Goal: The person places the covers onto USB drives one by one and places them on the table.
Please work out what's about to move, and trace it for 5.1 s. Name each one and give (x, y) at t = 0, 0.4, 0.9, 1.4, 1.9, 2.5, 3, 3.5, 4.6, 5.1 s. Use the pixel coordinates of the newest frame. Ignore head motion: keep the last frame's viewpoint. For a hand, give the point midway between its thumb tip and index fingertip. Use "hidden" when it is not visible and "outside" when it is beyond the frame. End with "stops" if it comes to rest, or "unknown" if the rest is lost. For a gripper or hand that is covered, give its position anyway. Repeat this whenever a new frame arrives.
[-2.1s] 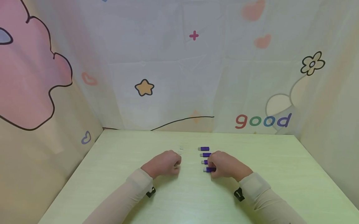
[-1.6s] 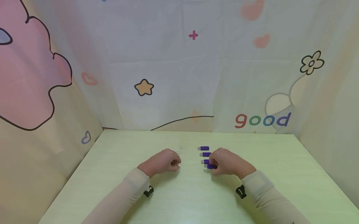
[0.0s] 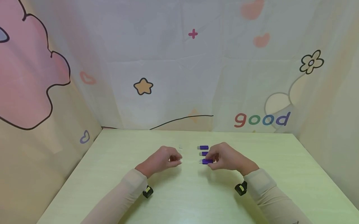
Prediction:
purple USB drive: (206, 162) (203, 160) (201, 161) (199, 161) stops
clear plastic USB cap: (181, 161) (183, 160) (185, 161) (187, 160) (189, 160) stops
left hand: (182, 159) (184, 160) (186, 160) (188, 159) (189, 158) (190, 159) stops
right hand: (206, 161) (203, 160) (201, 161) (200, 161) (199, 162) (200, 162) (200, 161) (199, 161) stops

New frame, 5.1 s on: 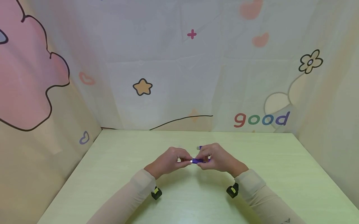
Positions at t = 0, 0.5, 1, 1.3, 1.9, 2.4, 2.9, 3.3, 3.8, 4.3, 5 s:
purple USB drive: (196, 161) (195, 161) (194, 162) (194, 162) (193, 166) stops
clear plastic USB cap: (191, 161) (190, 161) (189, 162) (188, 162) hidden hidden hidden hidden hidden (187, 168) (187, 168)
left hand: (192, 160) (192, 160) (191, 161) (190, 162) (189, 164) (189, 166) (189, 166) (189, 166) (189, 166) (186, 159) (179, 158)
right hand: (196, 161) (195, 161) (194, 162) (194, 162) (194, 166) (194, 167) (194, 166) (194, 166) (194, 166) (196, 160) (203, 159)

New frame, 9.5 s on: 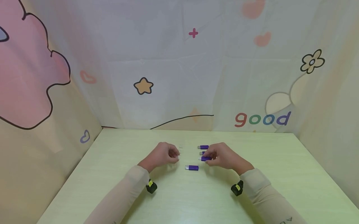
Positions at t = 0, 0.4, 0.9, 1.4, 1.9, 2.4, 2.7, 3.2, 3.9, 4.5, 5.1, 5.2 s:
clear plastic USB cap: (178, 157) (181, 158) (183, 157) (186, 158) (189, 158) (191, 159) stops
left hand: (179, 156) (182, 157) (184, 157) (187, 158) (190, 157) (191, 157) stops

